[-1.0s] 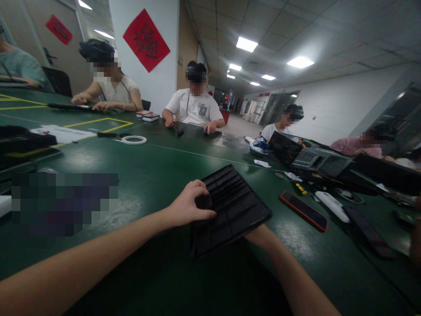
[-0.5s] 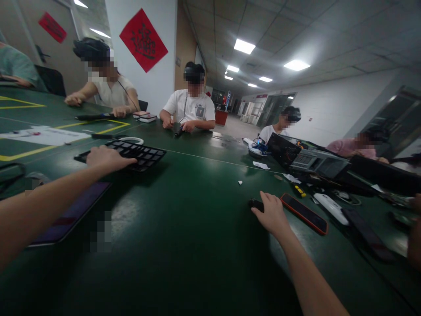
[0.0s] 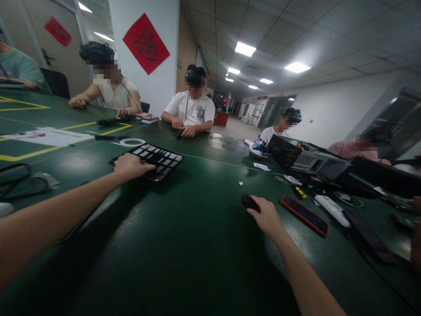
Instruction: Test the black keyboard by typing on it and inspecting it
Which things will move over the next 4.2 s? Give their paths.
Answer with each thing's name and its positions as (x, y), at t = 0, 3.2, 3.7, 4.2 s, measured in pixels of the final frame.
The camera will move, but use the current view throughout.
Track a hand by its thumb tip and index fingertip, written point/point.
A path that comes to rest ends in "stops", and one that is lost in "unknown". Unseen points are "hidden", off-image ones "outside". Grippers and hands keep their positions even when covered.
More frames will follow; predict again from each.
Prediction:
black keyboard: (150, 162) (236, 218) stops
left hand: (164, 168)/(149, 172) (212, 213)/(218, 214) (213, 212)/(215, 211) (219, 221)/(216, 206)
right hand: (250, 209)/(250, 196) (234, 226)/(231, 217) unknown

